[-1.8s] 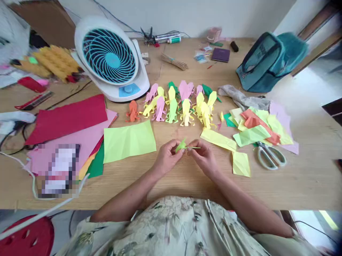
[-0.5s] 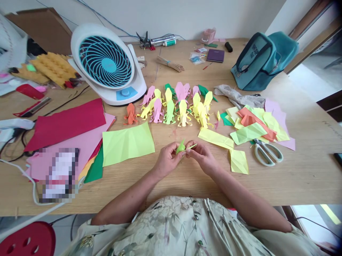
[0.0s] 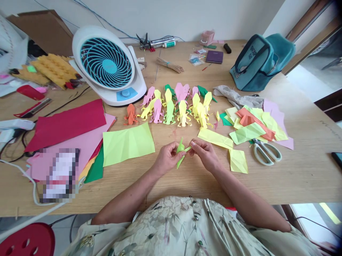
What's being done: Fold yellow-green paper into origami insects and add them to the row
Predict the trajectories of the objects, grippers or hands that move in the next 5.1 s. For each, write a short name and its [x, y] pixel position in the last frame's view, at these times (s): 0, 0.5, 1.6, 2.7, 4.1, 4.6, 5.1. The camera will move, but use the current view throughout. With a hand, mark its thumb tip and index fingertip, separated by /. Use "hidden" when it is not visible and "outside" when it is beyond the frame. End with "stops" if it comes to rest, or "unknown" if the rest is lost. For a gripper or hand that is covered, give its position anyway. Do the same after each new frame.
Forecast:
left hand: [188, 152]/[181, 154] [184, 148]/[177, 150] [184, 146]/[179, 148] [182, 148]/[178, 148] [180, 146]/[179, 150] [184, 150]/[180, 149] [182, 151]/[178, 152]
right hand: [191, 143]/[191, 155] [181, 151]/[182, 151] [178, 154]/[184, 156] [183, 153]/[186, 155] stops

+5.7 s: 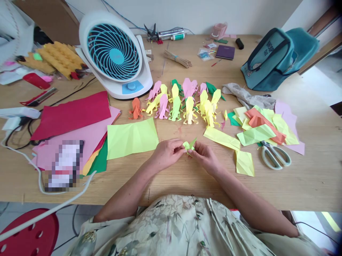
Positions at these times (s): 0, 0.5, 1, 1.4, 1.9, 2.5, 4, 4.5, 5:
yellow-green origami insect: [189, 146] [192, 146] [195, 142] [185, 145] [186, 146] [188, 147] stops
left hand: [185, 150]/[182, 155] [189, 149]/[182, 156] [188, 145]/[186, 142] [187, 142]/[183, 146] [192, 148]/[185, 147] [194, 152]/[188, 147] [190, 146]/[185, 148] stops
right hand: [187, 150]/[190, 153] [190, 149]/[192, 154] [193, 144]/[195, 148] [188, 148]/[189, 145] [193, 144]/[195, 147] [195, 141]/[194, 148] [190, 148]/[191, 149] [191, 150]/[194, 149] [192, 148]/[193, 150]

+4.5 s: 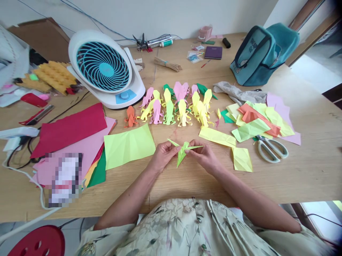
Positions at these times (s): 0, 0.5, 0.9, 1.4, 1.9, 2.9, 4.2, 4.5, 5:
left hand: [182, 147]/[178, 153] [184, 149]/[179, 151] [186, 151]/[180, 151] [185, 149]/[179, 153] [184, 149]/[178, 154] [173, 139]/[177, 135] [187, 152]/[182, 152] [188, 152]/[179, 158] [186, 149]/[181, 153]
right hand: [184, 153]/[189, 151] [185, 151]/[188, 153] [184, 150]/[186, 153] [178, 156]/[183, 154] [180, 160]/[184, 159] [186, 157]/[187, 157] [184, 150]/[189, 149] [183, 150]/[188, 151] [186, 146]/[186, 150]

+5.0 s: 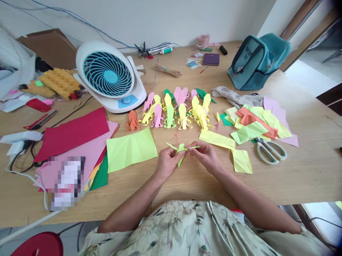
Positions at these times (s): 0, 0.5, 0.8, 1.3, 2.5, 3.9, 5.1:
yellow-green origami insect: [181, 150] [179, 150] [172, 145] [178, 149] [181, 152] [182, 151] [180, 153]
left hand: [187, 151]/[182, 156] [184, 151]/[181, 158] [179, 147]/[177, 152] [186, 153]/[182, 157] [185, 156]/[184, 160] [185, 154]/[185, 153] [187, 154]/[186, 155]
right hand: [187, 148]/[187, 152] [187, 149]/[190, 153] [197, 142]/[198, 145] [192, 157]/[187, 157] [190, 154]/[191, 157] [186, 152]/[190, 155] [189, 150]/[193, 157]

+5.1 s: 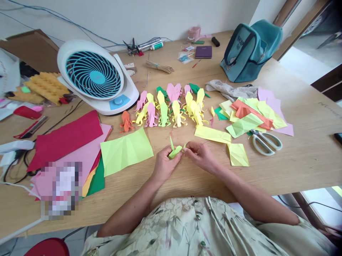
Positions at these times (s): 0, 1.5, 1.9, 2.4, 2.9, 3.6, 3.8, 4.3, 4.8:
right hand: [184, 148]/[188, 155] [186, 152]/[182, 152] [186, 150]/[184, 154] [184, 151]/[184, 153] [188, 155]/[183, 156] [183, 150]/[186, 148] [185, 149]/[186, 144] [183, 149]/[184, 145] [182, 149]/[181, 143]

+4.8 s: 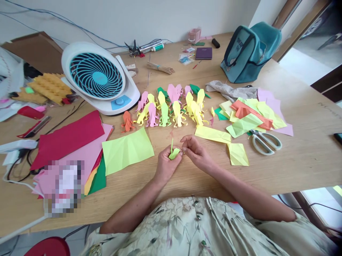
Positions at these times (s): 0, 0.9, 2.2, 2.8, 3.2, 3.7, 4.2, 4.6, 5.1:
yellow-green origami insect: [174, 153] [175, 147] [184, 148] [187, 150] [187, 150] [187, 149] [187, 151] [189, 152] [190, 152]
left hand: [182, 152]/[181, 154] [179, 147]/[176, 145] [179, 149]/[178, 151] [179, 156]/[184, 155] [179, 156]/[185, 156] [181, 150]/[181, 151] [179, 154]/[183, 154] [180, 158]/[186, 159] [184, 157]/[186, 158]
right hand: [182, 148]/[181, 143] [184, 144]/[183, 144] [179, 149]/[183, 152] [182, 154]/[184, 155] [182, 154]/[185, 156] [182, 152]/[186, 153] [182, 154]/[184, 156] [183, 156]/[184, 157] [184, 156]/[190, 159]

